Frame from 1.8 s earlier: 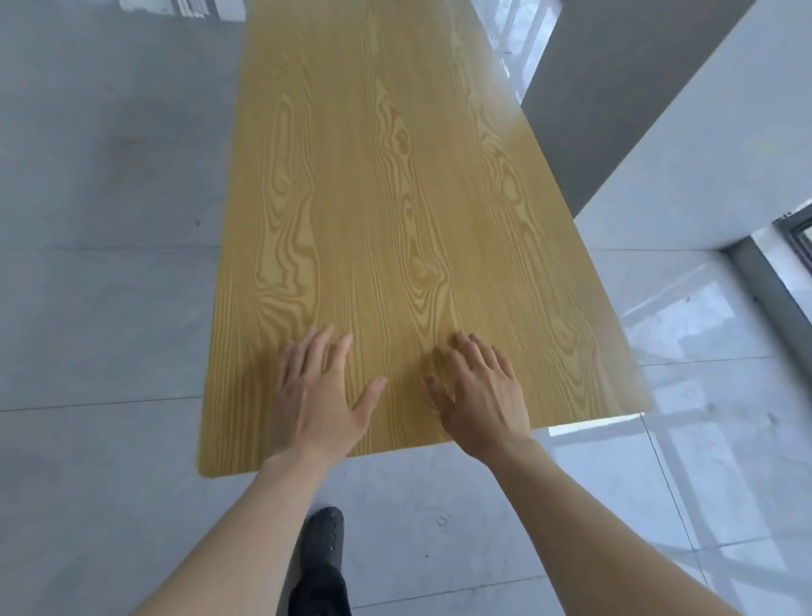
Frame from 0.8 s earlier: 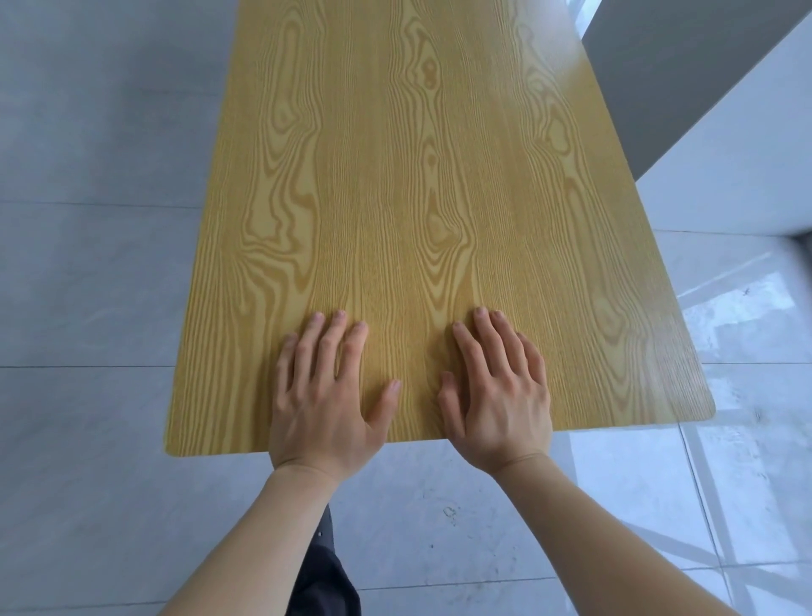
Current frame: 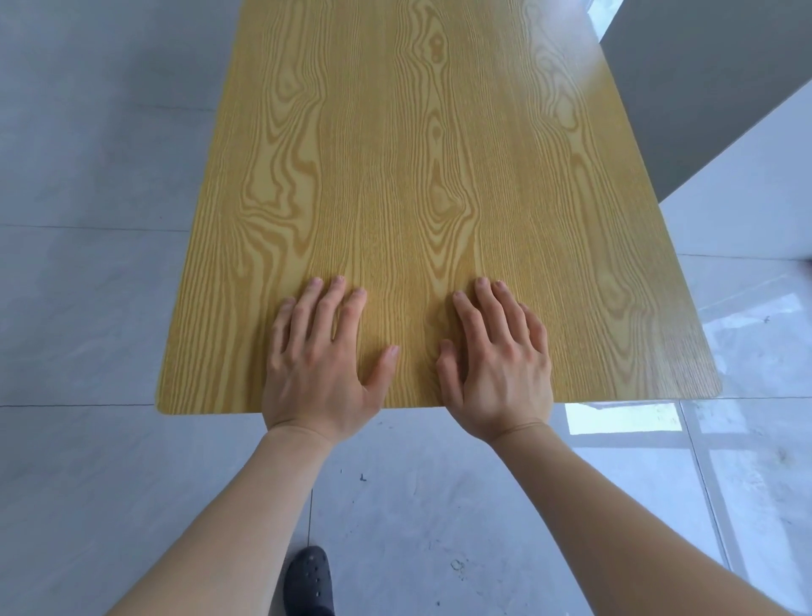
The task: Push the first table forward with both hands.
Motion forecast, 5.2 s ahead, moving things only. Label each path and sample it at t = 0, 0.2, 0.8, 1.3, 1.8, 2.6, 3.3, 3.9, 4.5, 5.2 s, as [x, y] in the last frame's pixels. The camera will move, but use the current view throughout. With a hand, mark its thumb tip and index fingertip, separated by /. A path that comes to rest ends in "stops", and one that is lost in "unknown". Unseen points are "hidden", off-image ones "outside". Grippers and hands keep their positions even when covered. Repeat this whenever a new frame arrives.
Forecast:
wood-grain table with black base: [429, 127] [426, 114] [427, 98] [431, 91] [441, 59] [441, 59] [441, 59] [441, 59] hidden hidden
left hand: [387, 342]/[351, 292] [382, 303]/[349, 257] [379, 265]/[348, 223] [382, 266]/[350, 224] [358, 257]/[329, 215] outside outside outside outside outside
right hand: [452, 340]/[469, 296] [446, 302]/[462, 261] [438, 268]/[455, 230] [437, 267]/[454, 230] [424, 275]/[445, 243] outside/[84, 6] outside outside outside outside

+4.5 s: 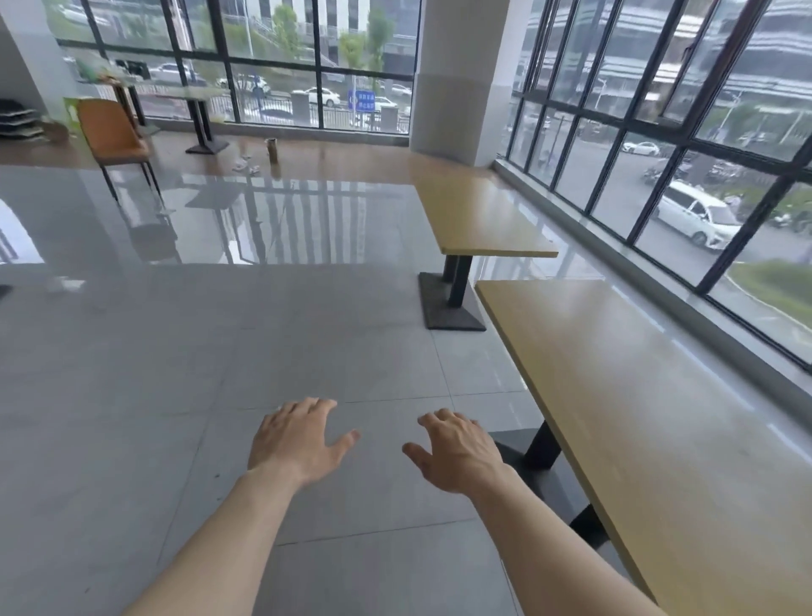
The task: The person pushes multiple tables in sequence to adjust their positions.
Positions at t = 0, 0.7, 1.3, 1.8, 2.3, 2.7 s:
left hand: [357, 428]/[334, 397] [359, 230]/[348, 226] [363, 173]/[357, 173] [372, 145]/[366, 146] [377, 127]/[373, 129] [407, 125]/[405, 126]
right hand: [405, 443]/[421, 416] [381, 235]/[390, 235] [377, 175]/[385, 177] [384, 147]/[390, 149] [386, 130]/[392, 132] [416, 130]/[422, 133]

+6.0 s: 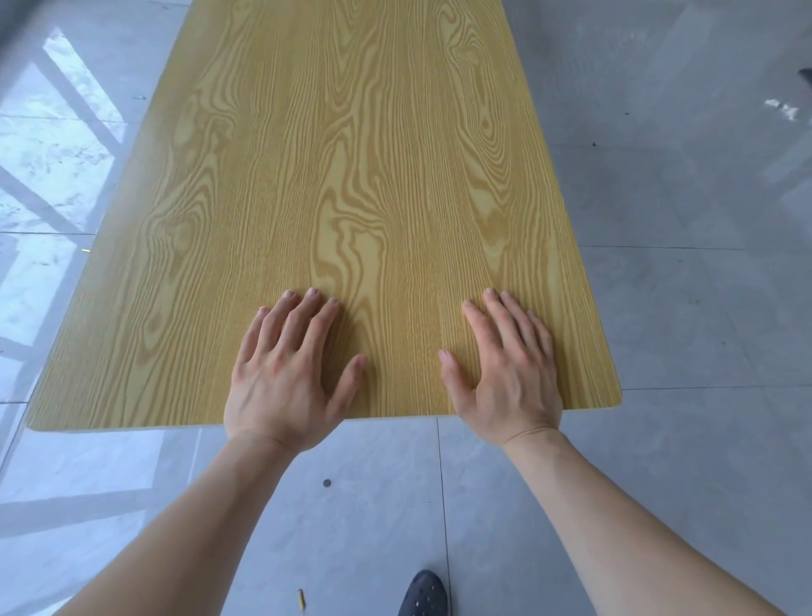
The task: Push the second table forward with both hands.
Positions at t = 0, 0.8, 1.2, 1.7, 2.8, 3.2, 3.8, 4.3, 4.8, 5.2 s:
wood-grain table with black base: [345, 133] [338, 89] [338, 69] [337, 66] [319, 101] stops
left hand: [355, 355]/[326, 304] [354, 275]/[329, 236] [352, 242]/[328, 207] [351, 240]/[327, 205] [354, 238]/[331, 205] [459, 193]/[432, 180] [794, 31]/[735, 31] outside outside outside
right hand: [449, 349]/[475, 303] [439, 273]/[463, 239] [431, 240]/[455, 212] [431, 239]/[455, 211] [435, 237]/[456, 204] [528, 200]/[533, 197] outside outside outside outside

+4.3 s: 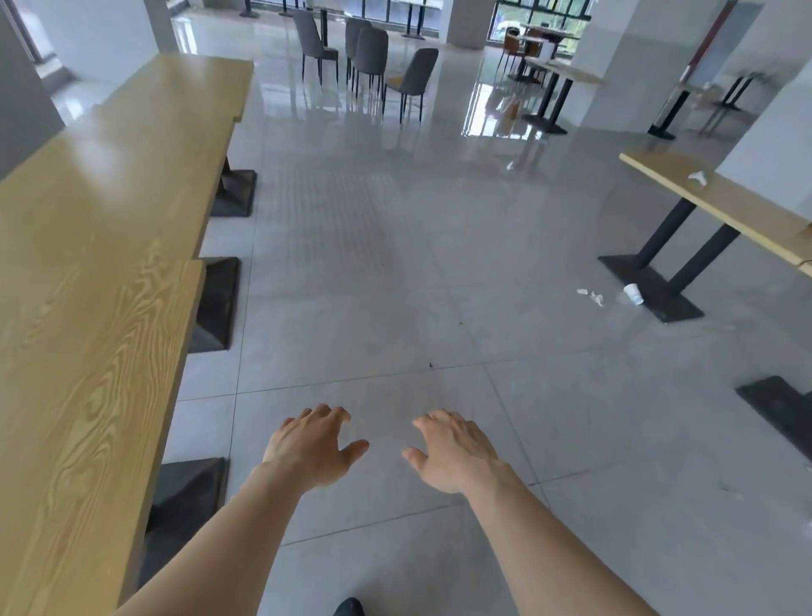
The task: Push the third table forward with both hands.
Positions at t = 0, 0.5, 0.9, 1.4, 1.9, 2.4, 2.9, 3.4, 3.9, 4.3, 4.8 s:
wood-grain table with black base: [70, 425] [70, 425] [70, 425] [70, 425] [70, 425] outside outside outside outside outside outside
left hand: [367, 437]/[351, 411] [346, 269]/[329, 262] [284, 215]/[261, 213] [167, 263]/[131, 270] [156, 311]/[123, 327] [149, 312]/[116, 325] [132, 316]/[96, 329] [82, 305]/[64, 327] outside outside outside
right hand: [406, 447]/[419, 422] [380, 270]/[388, 265] [318, 216]/[319, 214] [195, 248]/[191, 246] [157, 295]/[141, 289] [155, 299]/[135, 291] [138, 301]/[118, 294] [103, 287]/[85, 285] outside outside outside

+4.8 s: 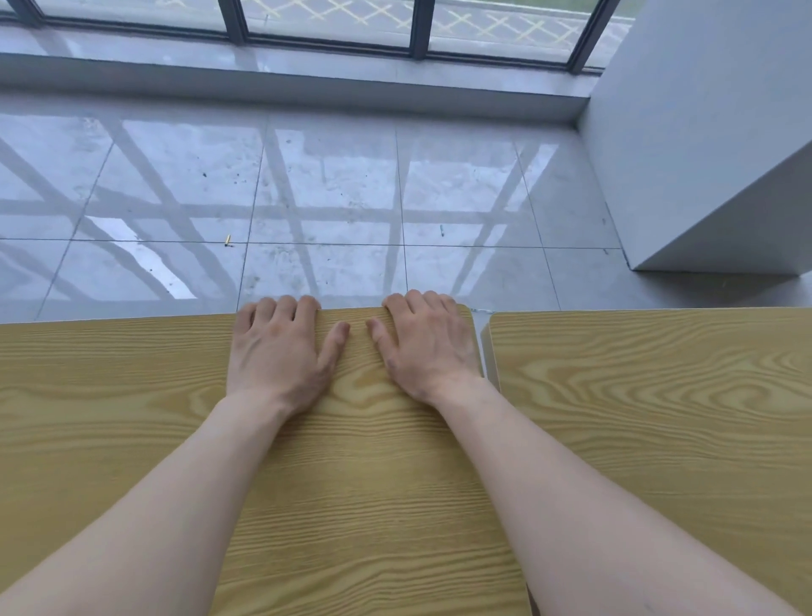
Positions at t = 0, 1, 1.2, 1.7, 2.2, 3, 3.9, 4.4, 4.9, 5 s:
wood-grain table with black base: [190, 489] [204, 476] [202, 479] [120, 536] [120, 536] [120, 536] hidden hidden hidden hidden
left hand: [341, 322]/[312, 319] [358, 325]/[321, 325] [357, 325]/[321, 326] [360, 362]/[331, 325] outside/[323, 538] unknown
right hand: [375, 316]/[392, 310] [394, 325]/[407, 311] [394, 326]/[406, 310] [424, 363]/[433, 332] outside/[517, 537] outside unknown

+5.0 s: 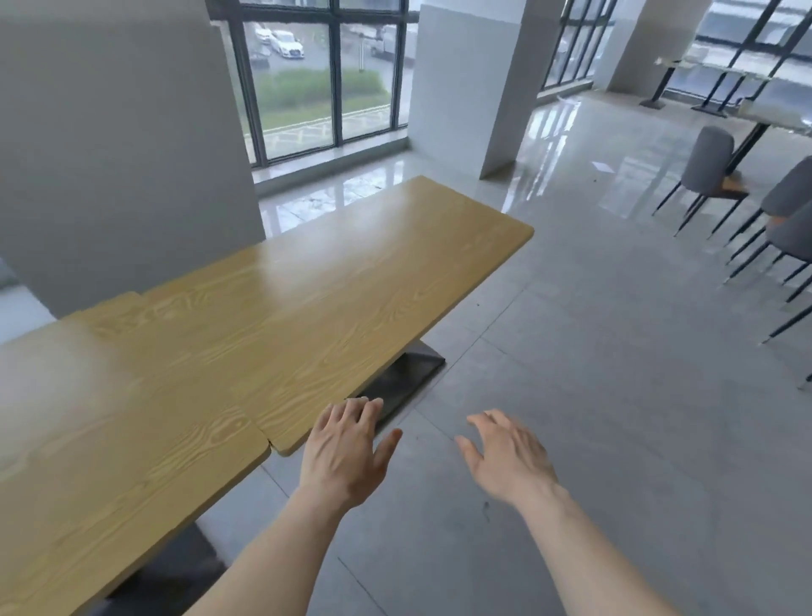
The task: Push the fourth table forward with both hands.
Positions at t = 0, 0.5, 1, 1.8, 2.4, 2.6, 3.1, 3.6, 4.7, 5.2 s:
wood-grain table with black base: [353, 290] [353, 290] [353, 290] [342, 299] [344, 295] [346, 292] [362, 295] [362, 295] [351, 327] [351, 331]
left hand: [398, 426]/[380, 395] [330, 350]/[309, 346] [321, 373]/[295, 369] [313, 376]/[288, 369] [310, 370]/[285, 364] [309, 368]/[284, 362] [269, 323]/[245, 319] [215, 265]/[193, 263] [198, 263]/[186, 278] [195, 269]/[182, 284]
right hand: [460, 434]/[470, 421] [373, 342]/[375, 334] [340, 363]/[337, 345] [335, 362]/[333, 340] [331, 358]/[331, 337] [331, 357]/[330, 337] [308, 314]/[306, 297] [260, 260]/[261, 250] [213, 257]/[234, 259] [210, 264]/[232, 264]

